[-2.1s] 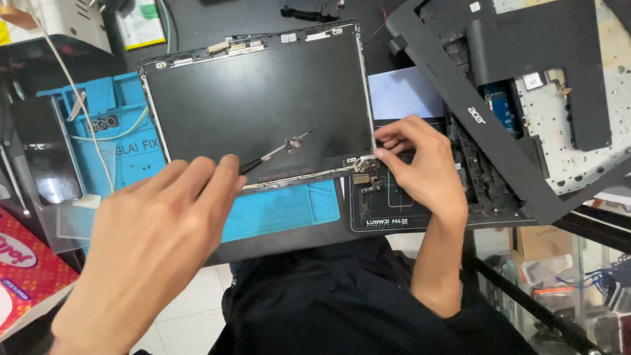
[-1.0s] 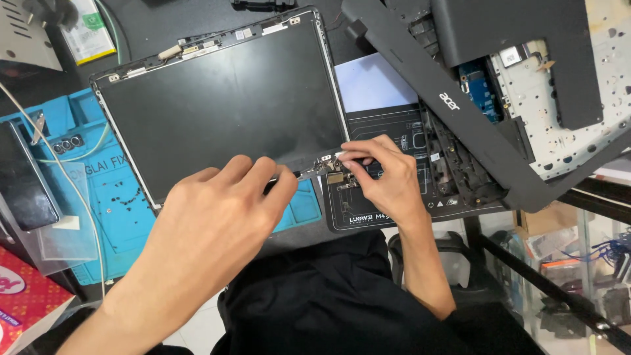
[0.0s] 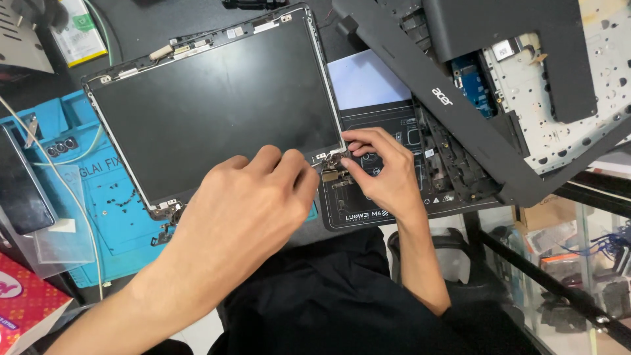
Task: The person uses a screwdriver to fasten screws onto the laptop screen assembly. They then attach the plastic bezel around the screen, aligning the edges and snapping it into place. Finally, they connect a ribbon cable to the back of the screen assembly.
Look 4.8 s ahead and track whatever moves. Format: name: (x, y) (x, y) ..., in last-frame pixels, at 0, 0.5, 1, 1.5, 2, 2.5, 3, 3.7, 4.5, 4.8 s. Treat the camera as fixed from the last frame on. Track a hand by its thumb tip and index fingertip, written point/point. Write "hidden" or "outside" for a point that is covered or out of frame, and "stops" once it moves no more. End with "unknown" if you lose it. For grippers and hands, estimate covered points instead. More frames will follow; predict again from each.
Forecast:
black-handled screwdriver: (317, 167) hidden hidden hidden hidden (375, 162) (340, 165) (285, 170) (158, 246) (155, 247)
left hand: (276, 204)/(282, 188) (305, 179)/(297, 169) (339, 194)/(328, 178) (327, 185)/(315, 176) (338, 186)/(336, 159) (332, 191)/(311, 189) (332, 191)/(329, 182) (268, 183)/(245, 177) (143, 263)/(130, 259) (142, 263)/(128, 260)
right hand: (344, 162)/(345, 134) (353, 160)/(346, 139) (350, 165)/(345, 144) (347, 167)/(350, 143) (350, 164)/(351, 148) (350, 158)/(351, 133) (354, 160)/(355, 135) (341, 157)/(335, 130) (230, 216)/(216, 207) (222, 216)/(210, 210)

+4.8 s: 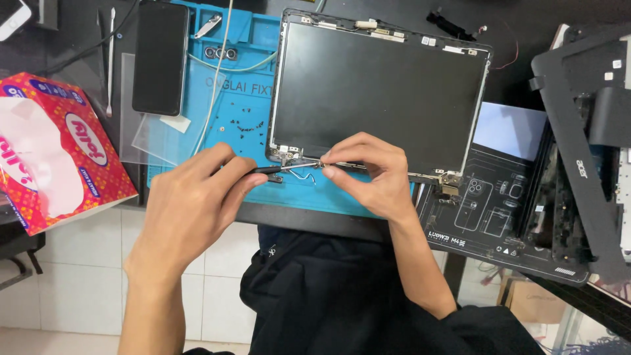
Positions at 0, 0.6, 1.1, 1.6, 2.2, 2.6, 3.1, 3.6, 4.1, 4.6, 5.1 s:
black-handled screwdriver: (280, 169) (254, 167) (276, 168) (273, 167) (275, 169) (271, 163) (231, 169) (239, 163) (252, 159) (265, 155) (261, 155)
left hand: (262, 179)/(248, 169) (227, 179)/(212, 184) (254, 182)/(237, 184) (249, 180)/(235, 184) (252, 181)/(236, 185) (255, 181)/(238, 173) (224, 182)/(196, 193) (235, 178)/(209, 188) (252, 187)/(258, 170) (248, 173)/(223, 174) (229, 181)/(230, 169)
right hand: (328, 172)/(327, 160) (341, 145)/(337, 144) (350, 143)/(340, 143) (350, 145)/(339, 132) (346, 146)/(342, 142) (339, 133)/(336, 128) (292, 157)/(287, 140) (287, 165)/(279, 156) stops

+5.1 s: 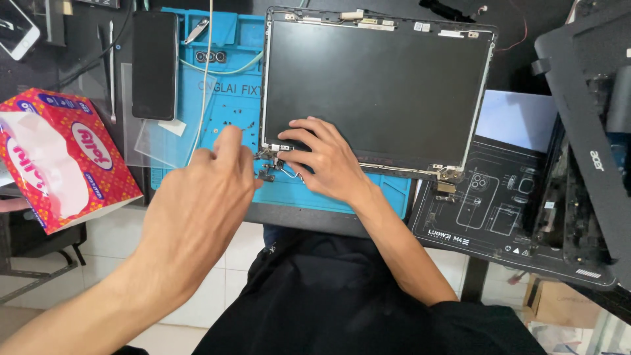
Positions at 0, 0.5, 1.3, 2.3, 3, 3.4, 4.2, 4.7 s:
black-handled screwdriver: (256, 157) (255, 155) (253, 152) (249, 152) (259, 144) (266, 146) (242, 169) (252, 170)
left hand: (225, 183)/(225, 170) (234, 177)/(231, 168) (221, 172)/(224, 159) (230, 165)/(219, 161) (239, 159)/(205, 169) (247, 165)/(216, 172) (235, 184)/(211, 189) (220, 197)/(229, 187)
right hand: (289, 165)/(281, 155) (289, 165)/(281, 157) (287, 164)/(287, 136) (305, 143)/(304, 136) (330, 121)/(324, 119) (336, 121)/(329, 117) (289, 158)/(285, 147) (288, 159)/(285, 146)

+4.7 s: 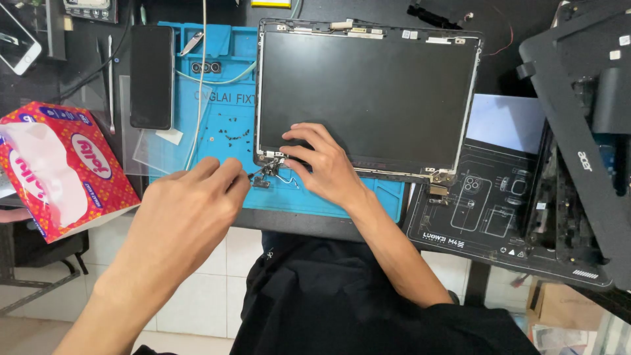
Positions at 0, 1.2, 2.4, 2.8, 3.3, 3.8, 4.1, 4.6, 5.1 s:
black-handled screwdriver: (250, 176) hidden hidden (291, 134) (292, 84) (287, 73) (312, 78) (365, 103) (369, 109)
left hand: (219, 202)/(227, 192) (243, 194)/(245, 180) (234, 181)/(239, 165) (268, 133)/(258, 132) (266, 87)/(264, 102) (265, 73)/(269, 91) (285, 76)/(283, 82) (345, 97)/(337, 105) (351, 104)/(343, 106)
right hand: (287, 164)/(283, 152) (289, 163)/(284, 149) (288, 162)/(285, 146) (341, 150)/(339, 136) (449, 114)/(484, 80) (452, 117)/(486, 90) (455, 110)/(483, 84) (398, 120)/(405, 102) (400, 117)/(406, 107)

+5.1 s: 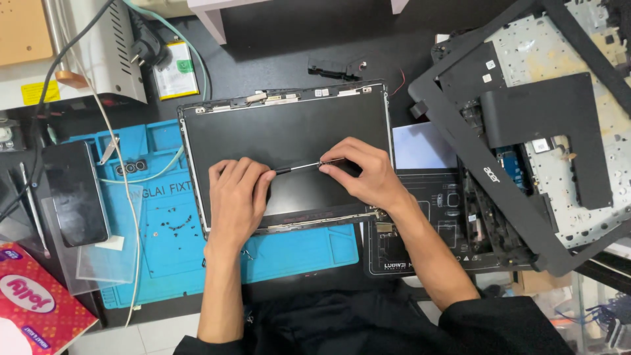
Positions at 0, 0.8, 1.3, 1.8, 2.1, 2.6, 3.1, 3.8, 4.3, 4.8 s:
black-handled screwdriver: (292, 169) (290, 162) (281, 157) (270, 150) (271, 150) (272, 152) (272, 154) (277, 143) (282, 151) (282, 152)
left hand: (272, 170)/(266, 173) (269, 165)/(263, 166) (265, 165)/(257, 161) (245, 151)/(243, 150) (248, 151)/(245, 151) (249, 152)/(246, 152) (251, 156)/(247, 153) (254, 149)/(248, 149) (256, 153)/(250, 152) (259, 155)/(251, 154)
right hand: (324, 165)/(326, 155) (326, 153)/(323, 147) (344, 136)/(340, 133) (339, 142)/(340, 133) (337, 144)/(338, 135) (335, 145)/(339, 138) (333, 148)/(335, 141) (346, 138)/(346, 129) (345, 141)/(345, 133) (342, 143)/(343, 134)

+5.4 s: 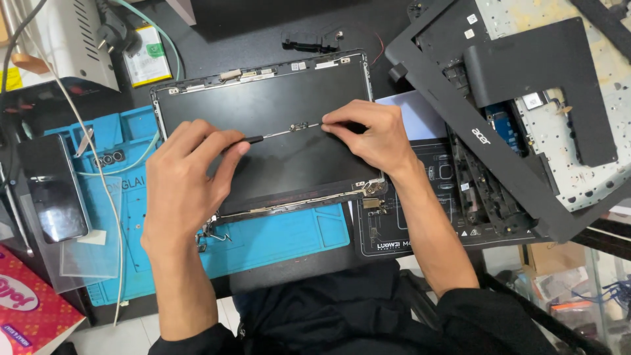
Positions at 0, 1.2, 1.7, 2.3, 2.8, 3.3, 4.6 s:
black-handled screwdriver: (264, 137) (119, 140) (203, 148) (269, 178) (302, 194) (336, 192) hidden
laptop screen assembly: (268, 137) (248, 139) (235, 136) (235, 135) (236, 135) (236, 138) (236, 145)
left hand: (244, 144)/(236, 136) (113, 166)/(146, 180) (169, 164)/(174, 175) (246, 186)/(236, 185) (285, 207)/(271, 208) (300, 234)/(299, 227) (333, 226)/(324, 219)
right hand: (327, 127)/(328, 116) (350, 108)/(357, 76) (343, 149)/(345, 130) (337, 212)/(343, 172) (339, 212)/(339, 172) (343, 208)/(340, 176) (351, 196)/(348, 181)

